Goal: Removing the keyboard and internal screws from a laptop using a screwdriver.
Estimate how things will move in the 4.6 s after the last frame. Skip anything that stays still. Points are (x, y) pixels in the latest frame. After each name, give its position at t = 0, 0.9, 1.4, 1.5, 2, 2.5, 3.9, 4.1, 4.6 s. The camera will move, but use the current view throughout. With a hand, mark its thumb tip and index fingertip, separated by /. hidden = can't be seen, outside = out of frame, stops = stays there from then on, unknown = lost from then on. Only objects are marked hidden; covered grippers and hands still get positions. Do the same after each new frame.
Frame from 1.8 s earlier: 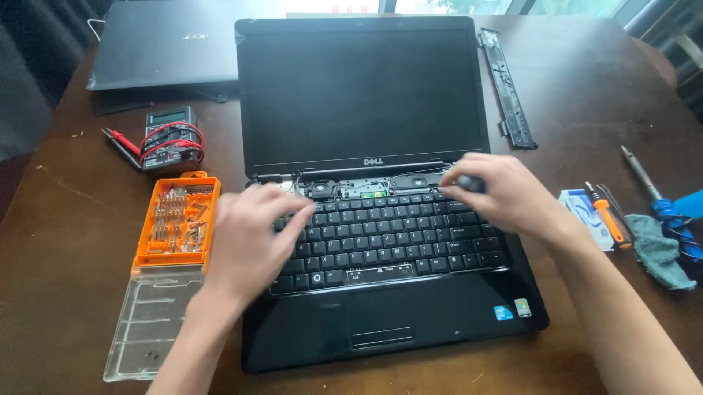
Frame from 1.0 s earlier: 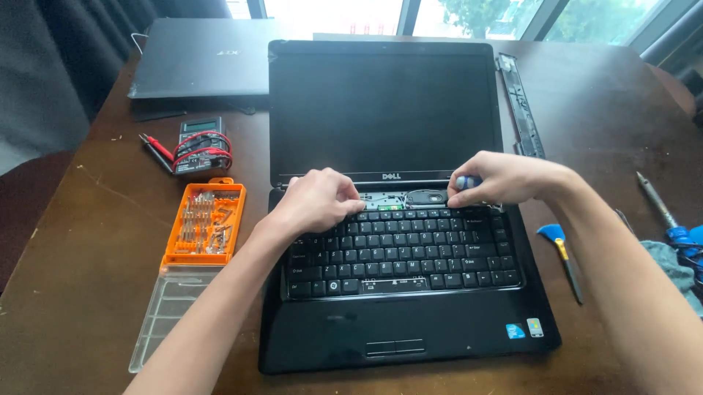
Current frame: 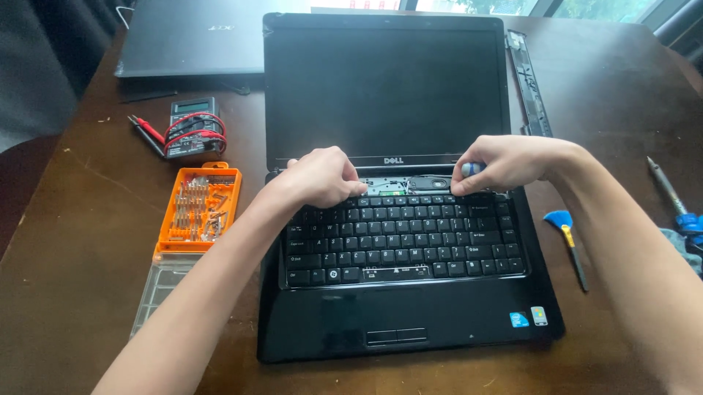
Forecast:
black laptop keyboard: (402, 238) (402, 229) (472, 150) (489, 90) (583, 78) (567, 93) (559, 109) stops
blue and grey screwdriver: (471, 169) (482, 160) (593, 103) (641, 74) (655, 145) (645, 159) (535, 196) (514, 213) (506, 213)
left hand: (369, 187)/(358, 195) (366, 169)/(357, 182) (424, 28)/(405, 12) (431, 2)/outside (327, 233)/(306, 205) (313, 272)/(260, 237) (315, 276)/(287, 243) (315, 278)/(291, 247) (315, 278)/(295, 251)
right hand: (451, 191)/(459, 200) (456, 181)/(466, 191) (550, 125)/(547, 135) (596, 86)/(591, 99) (639, 88)/(638, 86) (609, 115)/(618, 124) (540, 195)/(567, 155) (512, 215)/(534, 176) (505, 216)/(526, 178)

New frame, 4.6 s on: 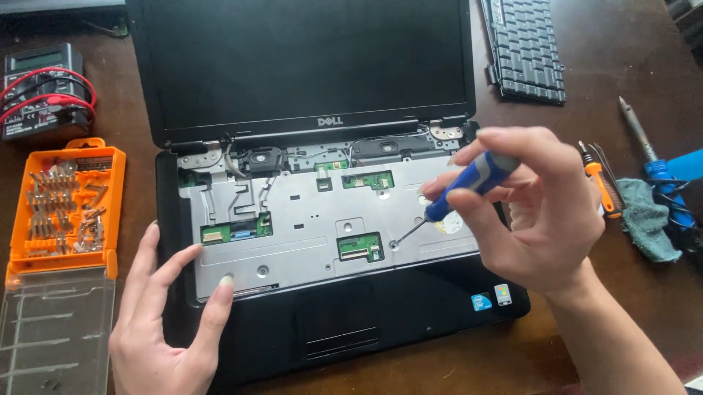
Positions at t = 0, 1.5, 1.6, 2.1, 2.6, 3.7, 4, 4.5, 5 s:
blue and grey screwdriver: (459, 191) (435, 220) (434, 221) (441, 216) (437, 216) (436, 217) (438, 209) (442, 212) (445, 217)
right hand: (459, 193)/(485, 141) (422, 213)/(410, 143) (431, 235)/(416, 161) (434, 199)/(451, 165) (415, 184)/(438, 157) (390, 198)/(441, 170) (409, 213)/(443, 175) (415, 202)/(432, 175) (438, 229)/(449, 194)

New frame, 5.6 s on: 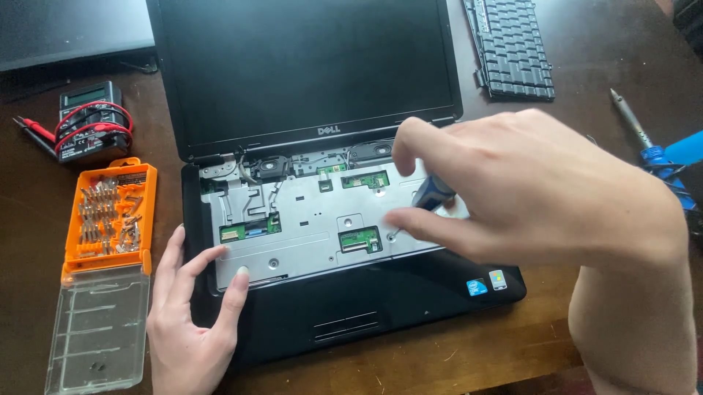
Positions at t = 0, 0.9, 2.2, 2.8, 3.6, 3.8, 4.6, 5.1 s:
blue and grey screwdriver: (428, 200) (440, 198) (425, 191) (438, 192) (434, 200) (431, 216) (460, 196) (443, 222)
small dark screw: (391, 237) (393, 240) (389, 238) (391, 238) (393, 238) (393, 238) (392, 237) (353, 270)
left hand: (244, 277)/(227, 252) (239, 276)/(206, 253) (398, 298)/(374, 241) (399, 300)/(375, 241) (400, 302)/(376, 241) (399, 299)/(376, 241) (400, 301)/(374, 243) (359, 270)/(354, 266)
right hand: (392, 226)/(416, 175) (429, 176)/(439, 176) (407, 201)/(408, 150) (394, 222)/(428, 174) (410, 197)/(416, 163) (396, 242)/(425, 197) (451, 205)/(461, 179) (437, 227)/(431, 189)

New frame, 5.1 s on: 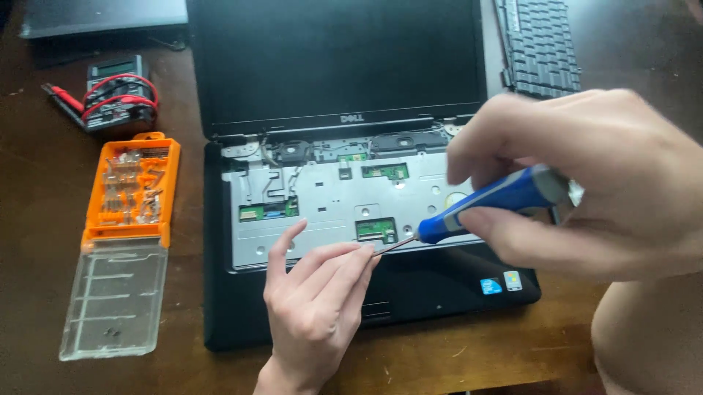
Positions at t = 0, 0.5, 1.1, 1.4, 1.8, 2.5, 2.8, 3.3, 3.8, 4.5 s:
blue and grey screwdriver: (475, 211) (345, 202) (342, 209) (337, 212) (337, 210) (239, 198) (251, 201) (247, 224) (265, 209) (260, 205)
small dark screw: (372, 256) (124, 304) (140, 301) hidden hidden hidden hidden hidden hidden hidden
left hand: (378, 257)/(374, 251) (112, 301)/(105, 304) (134, 308)/(125, 298) (177, 329)/(29, 281) (161, 311)/(44, 274) (164, 287)/(50, 258) (146, 288)/(36, 260) (144, 286)/(33, 260) (148, 286)/(46, 258) (146, 285)/(54, 258)
right hand: (467, 216)/(465, 177) (339, 173)/(370, 186) (336, 181)/(364, 193) (330, 184)/(357, 197) (333, 184)/(358, 195) (172, 201)/(296, 208) (224, 191)/(269, 182) (251, 238)/(266, 209) (255, 228)/(267, 187) (248, 213)/(257, 183)

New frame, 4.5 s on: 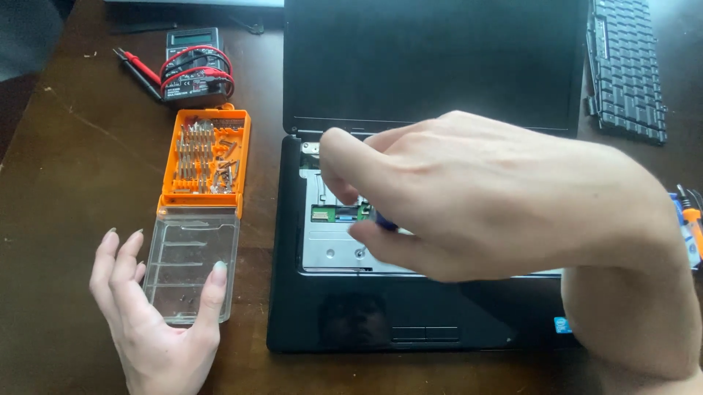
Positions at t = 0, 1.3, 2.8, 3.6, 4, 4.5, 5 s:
blue and grey screwdriver: (383, 219) (395, 219) (348, 237) (368, 206) (356, 196) (343, 210) (334, 196)
right hand: (366, 225)/(385, 196) (380, 240)/(377, 190) (330, 210)/(324, 196) (402, 165)/(322, 165) (391, 153)/(337, 171) (371, 155)/(310, 206) (367, 134)/(312, 200)

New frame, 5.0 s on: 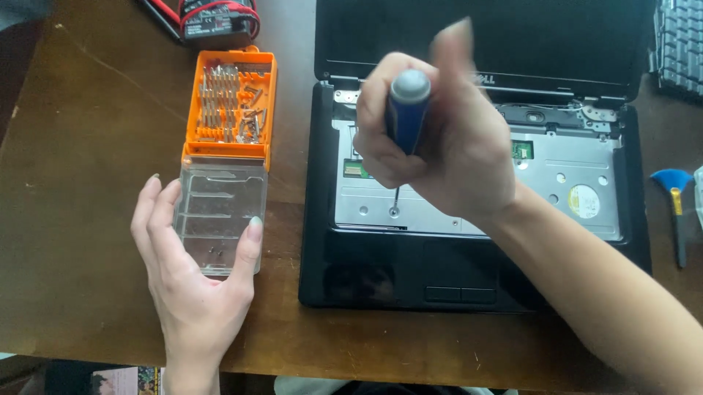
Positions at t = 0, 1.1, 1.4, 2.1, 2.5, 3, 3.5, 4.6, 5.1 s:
blue and grey screwdriver: (405, 126) (443, 161) (443, 152) (418, 131) (443, 133) (456, 127) (462, 123) (443, 158) (427, 155)
left hand: (253, 228)/(173, 185) (256, 227)/(178, 186) (253, 229)/(183, 187) (253, 228)/(182, 187) (253, 229)/(181, 188) (255, 230)/(184, 187) stops
right hand: (460, 43)/(375, 132) (508, 133)/(451, 120) (502, 97)/(417, 139) (510, 65)/(391, 122) (511, 47)/(420, 142) (530, 40)/(434, 140) (505, 39)/(444, 130) (500, 115)/(435, 126) (470, 110)/(415, 120)

